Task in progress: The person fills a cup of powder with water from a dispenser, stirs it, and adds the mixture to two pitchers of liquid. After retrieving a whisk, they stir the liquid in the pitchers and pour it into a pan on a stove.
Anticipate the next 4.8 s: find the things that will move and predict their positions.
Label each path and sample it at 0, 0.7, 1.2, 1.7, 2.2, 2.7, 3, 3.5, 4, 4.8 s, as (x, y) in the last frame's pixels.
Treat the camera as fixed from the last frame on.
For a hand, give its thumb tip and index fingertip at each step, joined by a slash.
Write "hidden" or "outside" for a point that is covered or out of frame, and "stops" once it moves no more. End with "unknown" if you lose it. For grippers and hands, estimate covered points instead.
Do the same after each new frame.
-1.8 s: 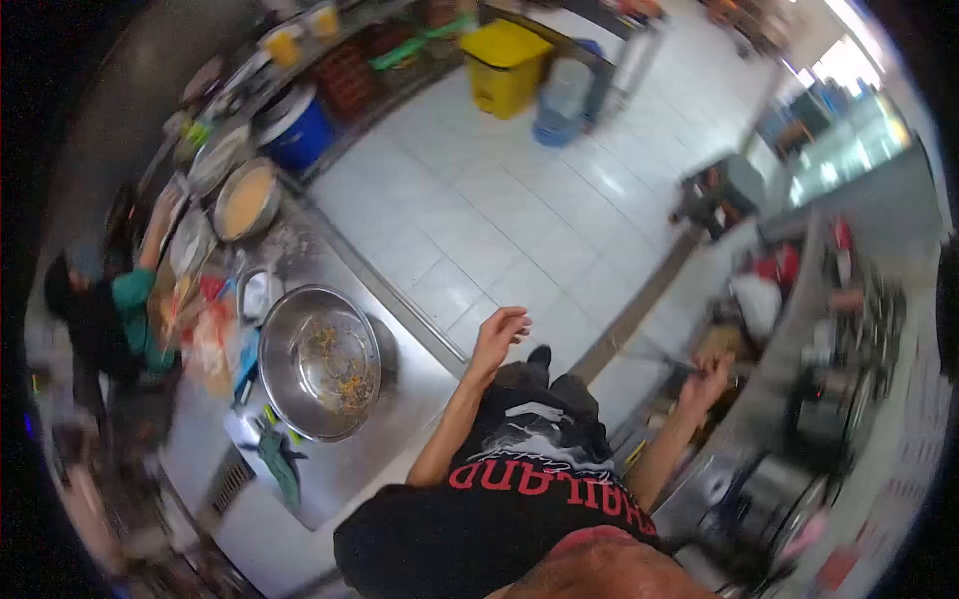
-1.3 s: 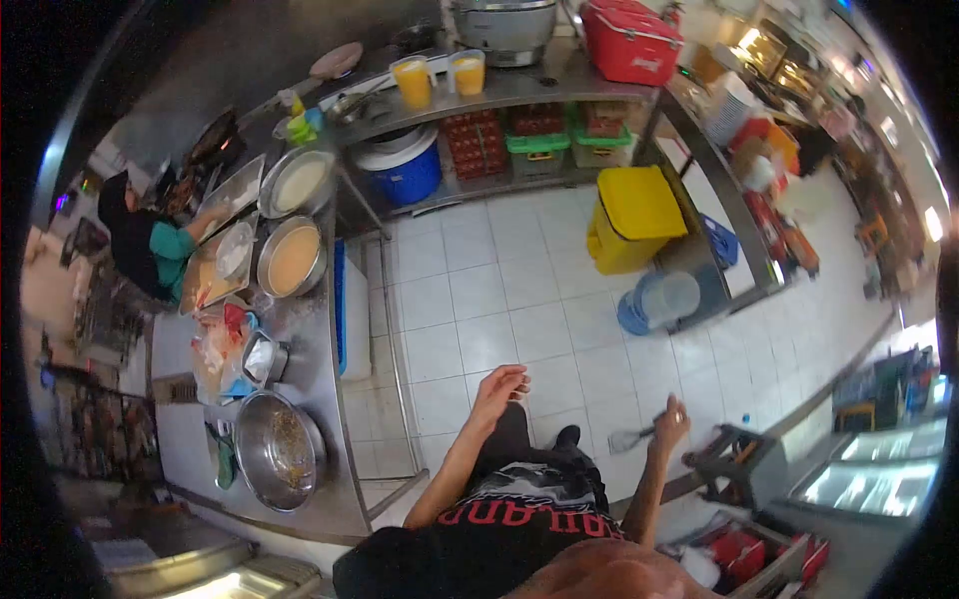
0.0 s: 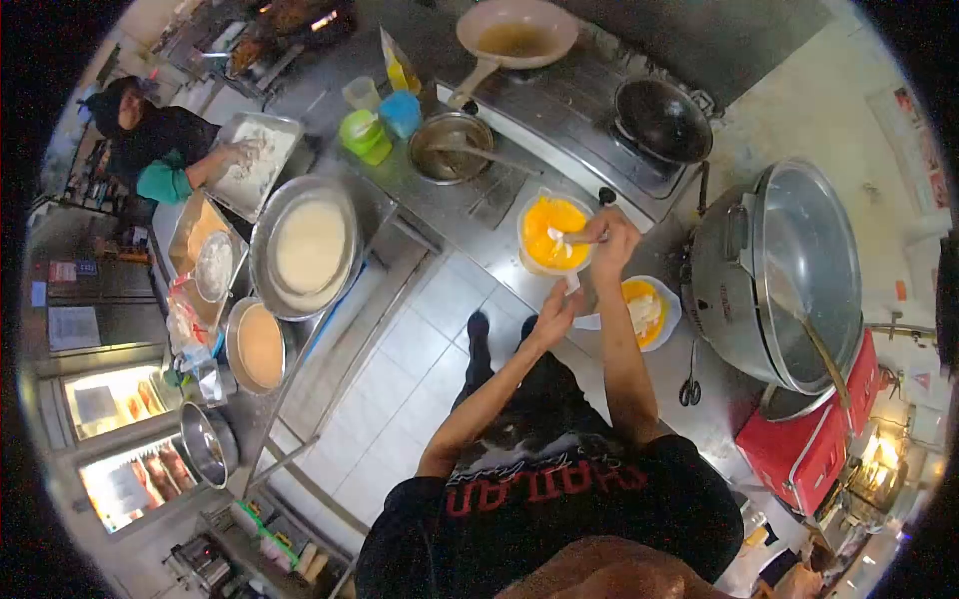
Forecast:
metal whisk: (577, 237) (566, 230) (534, 223) (531, 224) (528, 232) (521, 243) (540, 245) (534, 239) (529, 235) (544, 244)
left hand: (580, 291)/(577, 279) (547, 290)/(545, 283) (546, 290)/(541, 282) (543, 287)/(542, 278) (548, 295)/(548, 284) stops
right hand: (613, 213)/(599, 231) (581, 225)/(588, 224) (573, 207)/(573, 234) (565, 207)/(565, 229) (575, 210)/(573, 231) (559, 219)/(561, 238) (580, 212)/(581, 231) (581, 218)/(580, 234) (583, 215)/(578, 228) (578, 233)/(580, 241)

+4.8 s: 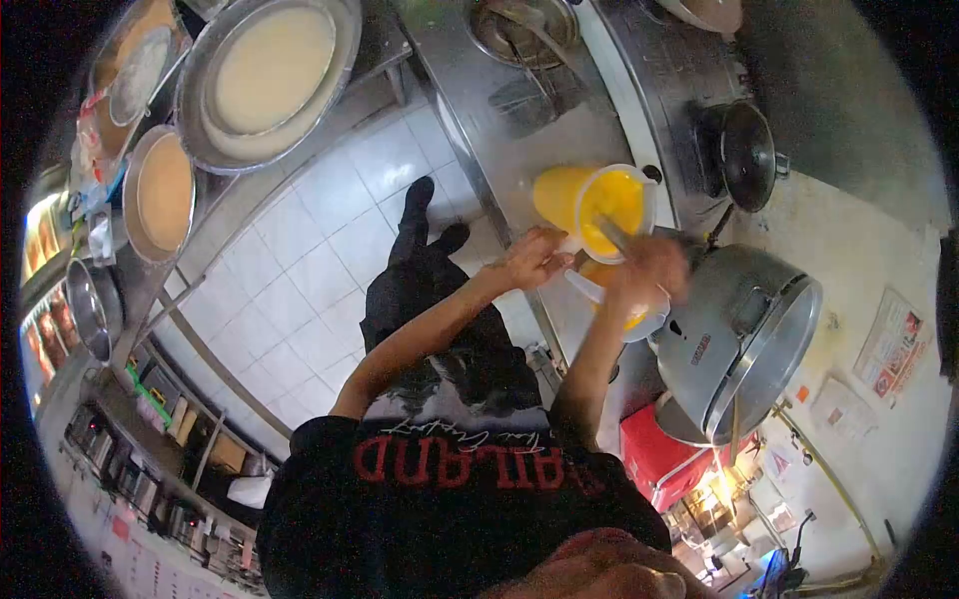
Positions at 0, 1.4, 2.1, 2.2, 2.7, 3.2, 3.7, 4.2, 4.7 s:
metal whisk: (611, 231) (639, 233) (643, 248) (639, 243) (634, 254) (632, 258) (632, 252) (636, 250) (649, 255)
right hand: (658, 251)/(652, 256) (668, 238)/(662, 239) (681, 264)/(673, 274) (689, 260)/(680, 269) (675, 259)/(676, 269) (687, 265)/(677, 279) (682, 252)/(679, 263) (693, 254)/(691, 265) (686, 261)/(681, 270)

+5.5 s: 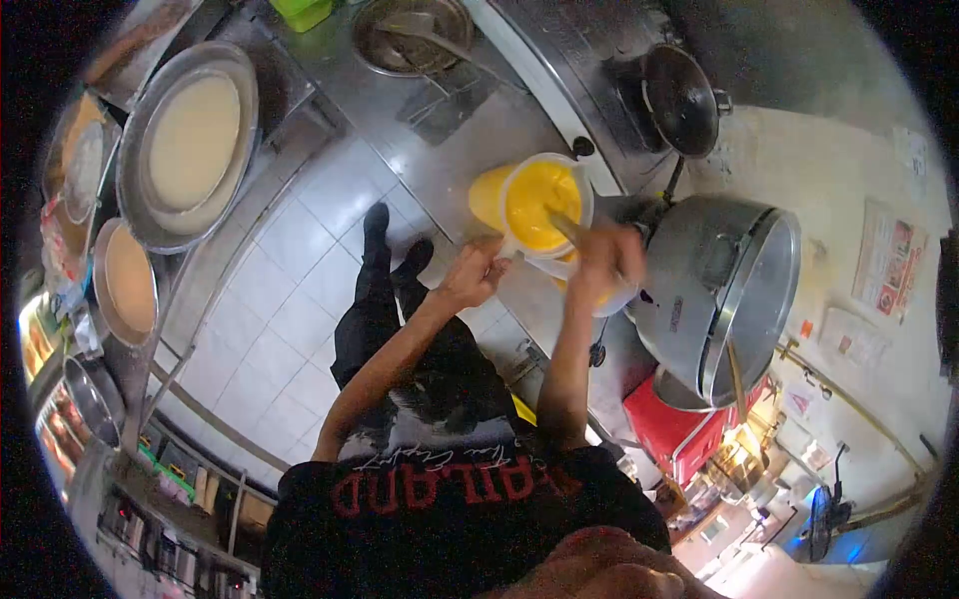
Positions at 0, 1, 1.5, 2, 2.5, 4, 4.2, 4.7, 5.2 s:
metal whisk: (566, 226) (556, 229) (562, 227) (555, 230) (548, 235) (552, 253) (571, 257) (573, 251) (568, 246)
right hand: (607, 230)/(608, 235) (608, 229)/(603, 244) (615, 230)/(611, 241) (602, 238)/(598, 255) (588, 228)/(585, 244) (588, 241)/(591, 254) (623, 260)/(622, 266) (625, 244)/(622, 248) (614, 256)/(614, 255)

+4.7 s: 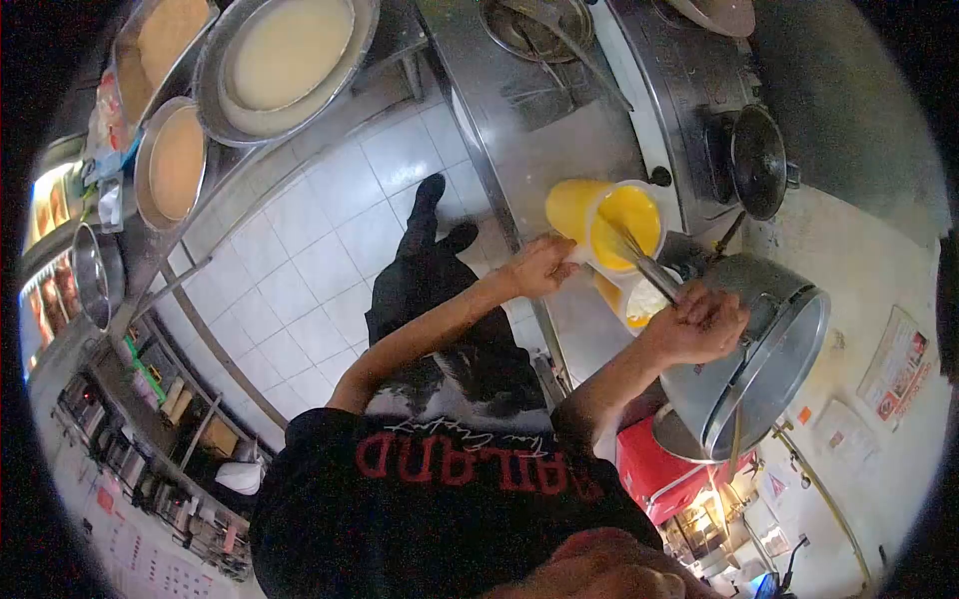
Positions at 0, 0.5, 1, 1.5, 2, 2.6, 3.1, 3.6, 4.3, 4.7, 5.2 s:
metal whisk: (644, 265) (640, 260) (638, 259) (649, 264) (643, 270) (633, 269) (651, 265) (663, 265) (649, 258) (623, 246) (612, 250)
right hand: (692, 272)/(689, 275) (679, 280)/(678, 280) (685, 270)/(687, 275) (699, 269)/(697, 285) (679, 268)/(678, 282) (665, 266)/(661, 287) (687, 266)/(675, 277) (698, 270)/(692, 279) (693, 281)/(689, 286) (663, 263)/(657, 272) (675, 274)/(672, 275)

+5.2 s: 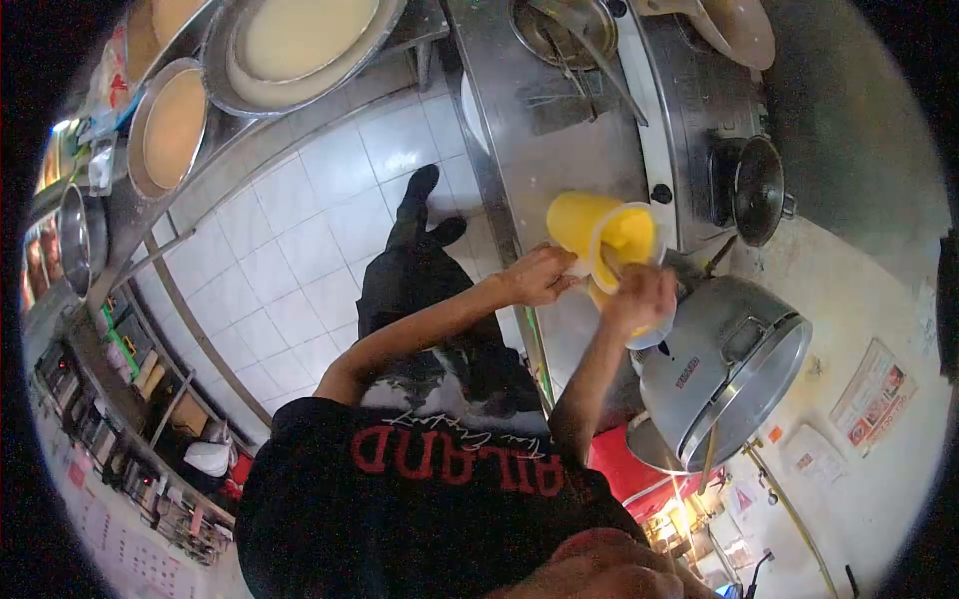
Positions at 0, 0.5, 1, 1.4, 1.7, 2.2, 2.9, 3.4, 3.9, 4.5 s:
metal whisk: (616, 264) (616, 275) (621, 278) (645, 286) (650, 284) (658, 296) (663, 298) (672, 303) (678, 300) (683, 309)
clear plastic pitcher of yellow liquid: (605, 235) (606, 239) (610, 240) (611, 242) (611, 242) (612, 243) (617, 247) (620, 248) stops
right hand: (675, 293)/(671, 294) (722, 336)/(709, 338) (689, 298)/(673, 303) (686, 298)/(684, 308) (681, 288)/(677, 298) (691, 308)/(681, 320) (700, 315)/(694, 325) (704, 311)/(689, 323) (699, 298)/(686, 308) (702, 311)/(690, 325)

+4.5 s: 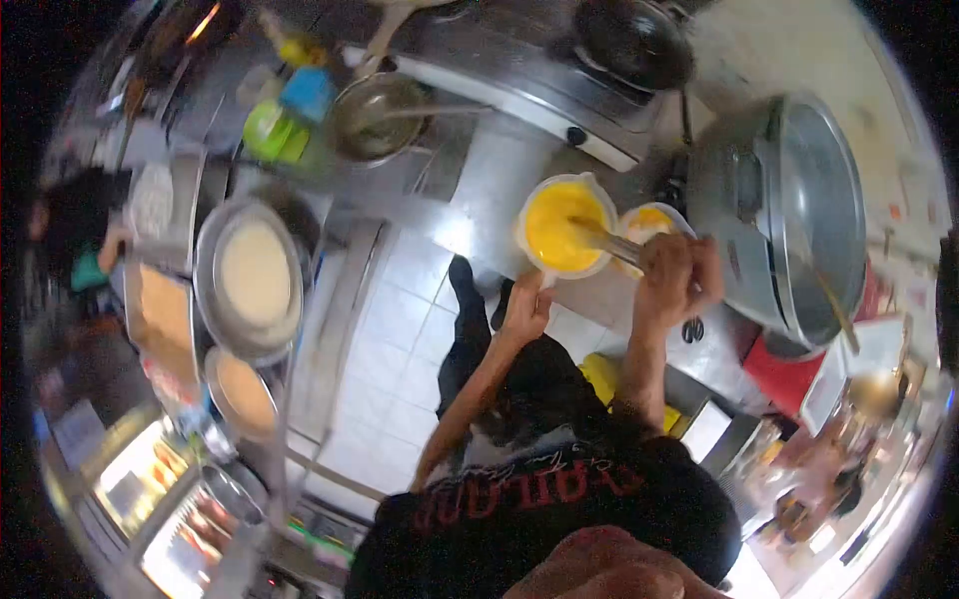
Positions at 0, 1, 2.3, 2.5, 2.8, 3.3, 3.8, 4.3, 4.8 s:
metal whisk: (611, 244) (577, 249) (580, 257) (565, 263) (576, 255) (574, 254) (569, 257) (560, 253) (572, 221)
clear plastic pitcher of yellow liquid: (565, 226) (537, 236) (553, 229) (553, 228) (555, 228) (551, 232) (554, 230) stops
right hand: (632, 226)/(636, 249) (653, 226)/(646, 237) (630, 234)/(633, 251) (610, 237)/(614, 261) (614, 236)/(630, 253) (635, 221)/(643, 243) (615, 225)/(628, 241) (602, 213)/(610, 230) (635, 156)/(655, 180)

